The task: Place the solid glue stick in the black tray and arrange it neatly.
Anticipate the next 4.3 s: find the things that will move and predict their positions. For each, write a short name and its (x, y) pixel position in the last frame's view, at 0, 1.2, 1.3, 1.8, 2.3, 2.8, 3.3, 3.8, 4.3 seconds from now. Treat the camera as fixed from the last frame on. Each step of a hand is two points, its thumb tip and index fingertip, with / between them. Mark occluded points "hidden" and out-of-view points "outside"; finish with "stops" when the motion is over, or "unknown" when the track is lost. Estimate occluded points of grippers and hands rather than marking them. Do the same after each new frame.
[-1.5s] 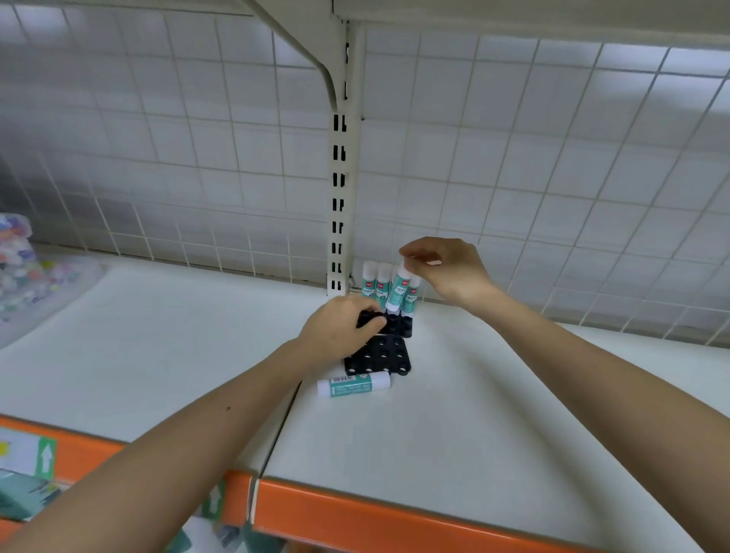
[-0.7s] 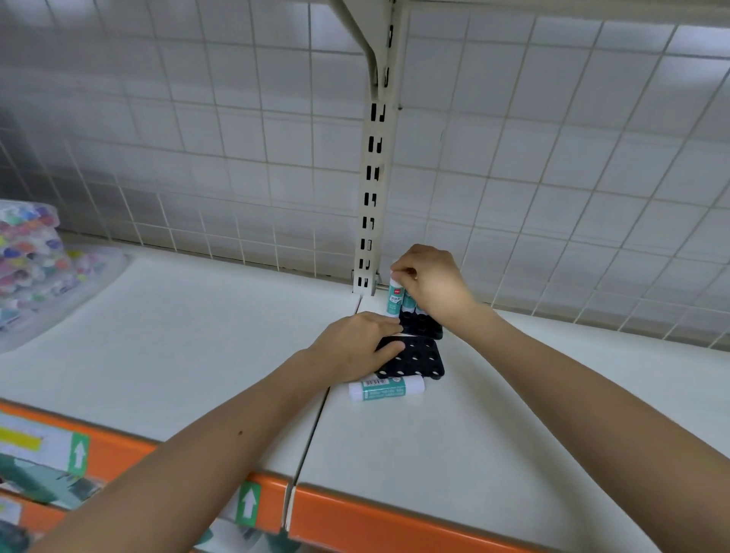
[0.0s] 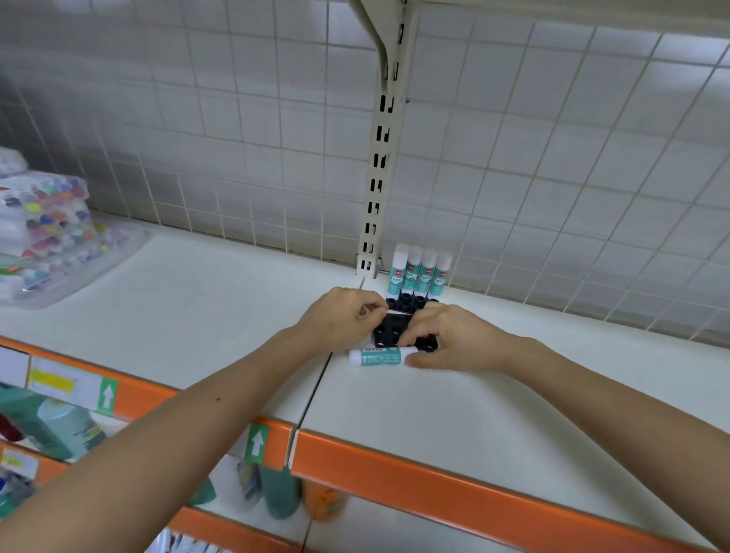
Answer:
teal and white glue stick: (383, 357) (424, 275) (421, 273) (420, 273) (410, 277) stops
left hand: (381, 308)/(386, 311) (421, 289)/(422, 274) (419, 287)/(419, 280) (406, 309)/(401, 311) (404, 313)/(403, 312) (411, 308)/(413, 305) (559, 347)/(556, 324) outside outside
right hand: (403, 356)/(396, 346) (432, 254)/(425, 240) (427, 251)/(420, 237) (425, 252)/(420, 241) (415, 256)/(412, 256) (424, 263)/(417, 240) (604, 335)/(598, 316) outside outside

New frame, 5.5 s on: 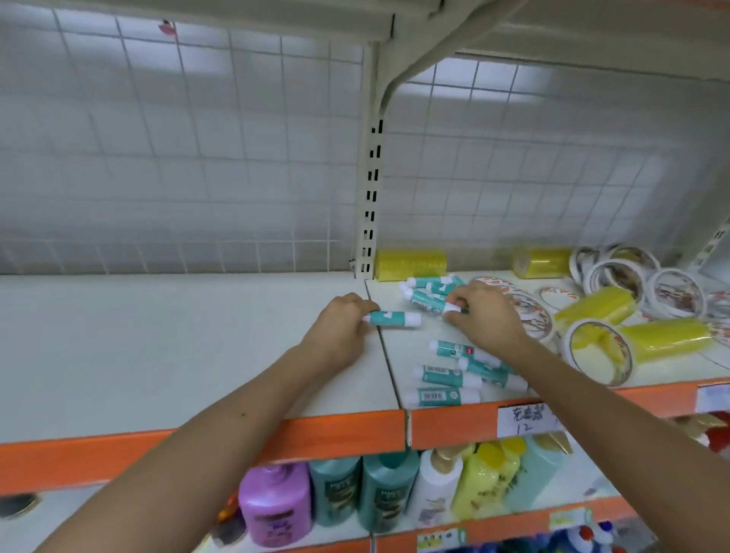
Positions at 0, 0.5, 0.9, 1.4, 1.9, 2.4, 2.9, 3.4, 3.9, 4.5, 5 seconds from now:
teal and white glue stick: (431, 302) (178, 310) outside outside outside outside outside outside stops
teal and white glue stick: (392, 319) (111, 342) outside outside outside outside outside outside outside outside outside
left hand: (358, 319)/(377, 312) (49, 355)/(87, 335) outside outside outside outside outside outside outside outside outside
right hand: (446, 309)/(448, 302) (189, 315)/(196, 307) outside outside outside outside outside outside outside outside outside

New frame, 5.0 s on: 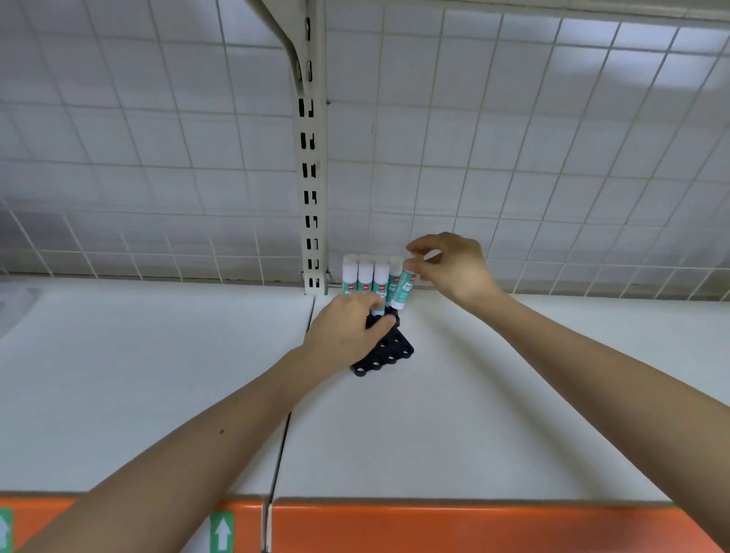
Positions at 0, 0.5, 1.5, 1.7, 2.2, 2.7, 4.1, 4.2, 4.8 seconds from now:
teal and white glue stick: hidden hidden hidden hidden hidden outside (622, 362) (594, 364) (515, 329)
teal and white glue stick: hidden hidden hidden hidden hidden outside (504, 366) (478, 367) (424, 369)
left hand: (392, 310)/(385, 306) (386, 330)/(387, 320) outside outside outside outside (531, 371)/(521, 361) (502, 371)/(492, 360) (444, 374)/(438, 344)
right hand: (405, 260)/(406, 244) (388, 271)/(391, 268) outside outside outside outside (624, 362)/(597, 350) (595, 365)/(570, 352) (515, 336)/(494, 301)

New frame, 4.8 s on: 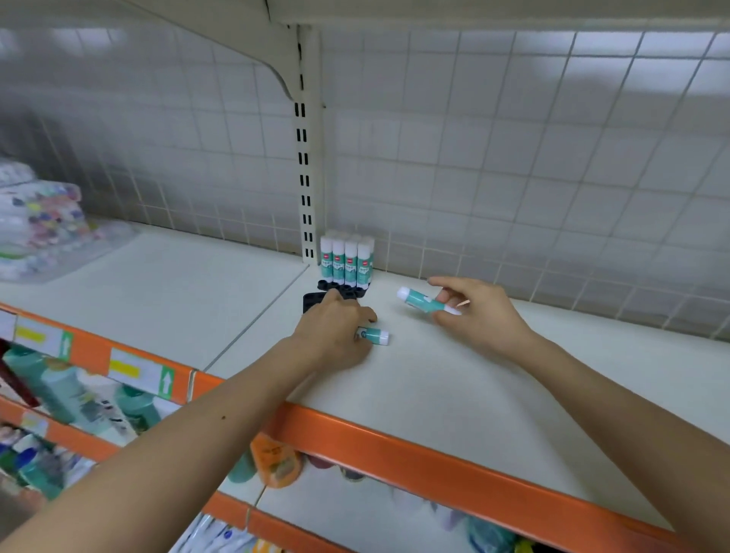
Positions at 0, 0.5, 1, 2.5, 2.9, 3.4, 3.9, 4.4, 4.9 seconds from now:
teal and white glue stick: (428, 303) (395, 285) (364, 267) (312, 263) (313, 263) (315, 260) stops
teal and white glue stick: (370, 335) (371, 332) (371, 332) (371, 332) (371, 332) (363, 329) (380, 258) (336, 250) (325, 258)
left hand: (367, 333)/(377, 312) (398, 292)/(394, 277) (358, 276)/(371, 275) (298, 265)/(328, 236) (302, 260)/(324, 224) (329, 259)/(351, 255) (370, 283)/(367, 265) (345, 274)/(351, 269) (314, 258)/(330, 236)
right hand: (435, 313)/(425, 281) (402, 255)/(406, 256) (377, 246)/(376, 239) (320, 245)/(321, 242) (329, 254)/(322, 239) (349, 328)/(349, 320) (374, 248)/(380, 249) (337, 231)/(337, 218) (335, 247)/(340, 235)

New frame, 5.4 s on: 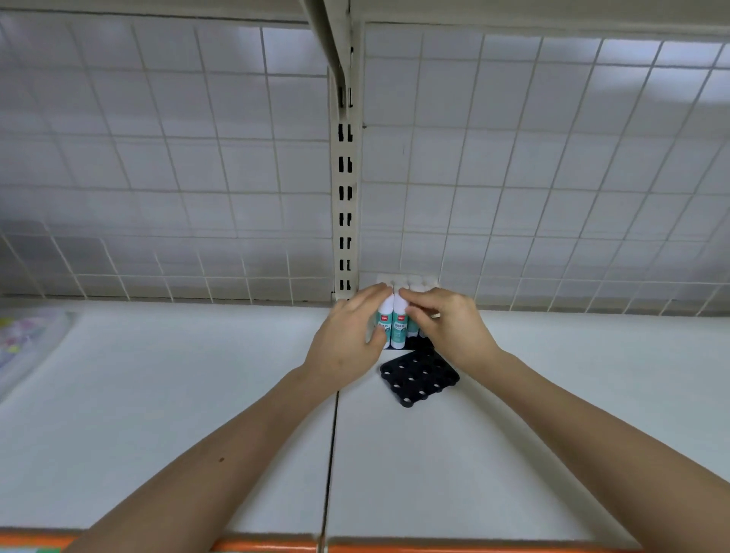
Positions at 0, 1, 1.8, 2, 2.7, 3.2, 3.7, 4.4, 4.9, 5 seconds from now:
teal and white glue stick: hidden hidden hidden hidden outside outside outside (587, 353) (451, 324) (448, 323)
teal and white glue stick: hidden hidden hidden hidden outside outside outside (706, 453) (516, 413) (514, 418)
left hand: (383, 321)/(391, 288) outside outside outside outside outside outside/(727, 377) (504, 403)/(495, 382) (431, 387)/(426, 378) (448, 387)/(426, 372)
right hand: (408, 306)/(396, 292) outside outside outside outside outside outside (596, 340)/(575, 326) (468, 318)/(458, 303) (468, 319)/(459, 301)

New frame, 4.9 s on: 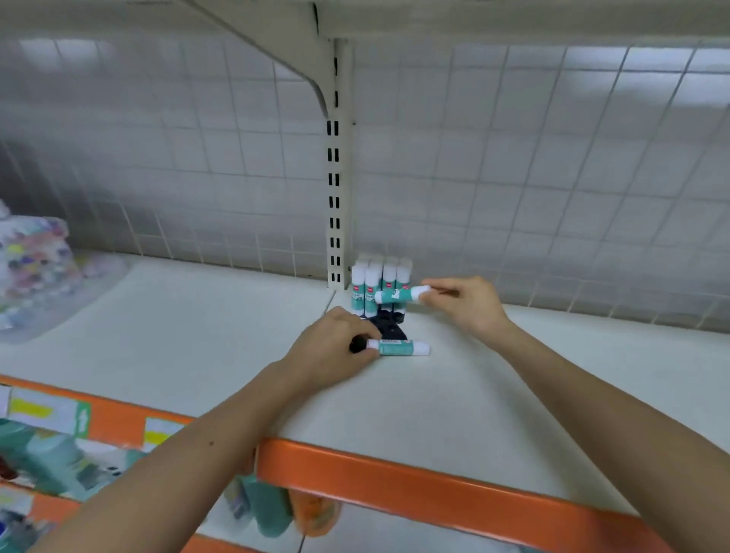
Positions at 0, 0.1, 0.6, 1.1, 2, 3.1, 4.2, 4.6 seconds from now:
teal and white glue stick: (401, 294) (399, 294) (384, 287) (376, 285) (378, 289) (370, 285) stops
teal and white glue stick: (398, 348) (386, 345) (379, 379) (379, 379) (379, 379) (362, 354) (375, 288) (371, 282)
left hand: (378, 346)/(380, 340) (386, 343)/(380, 335) (385, 301)/(382, 293) (352, 289)/(362, 269) (373, 333)/(381, 321) (388, 324)/(395, 333) (401, 306)/(394, 293) (367, 302)/(376, 271)
right hand: (421, 293)/(418, 281) (422, 294)/(421, 280) (401, 272)/(394, 259) (390, 274)/(390, 268) (390, 275)/(391, 265) (404, 353)/(404, 341) (410, 274)/(409, 270) (404, 275)/(402, 269)

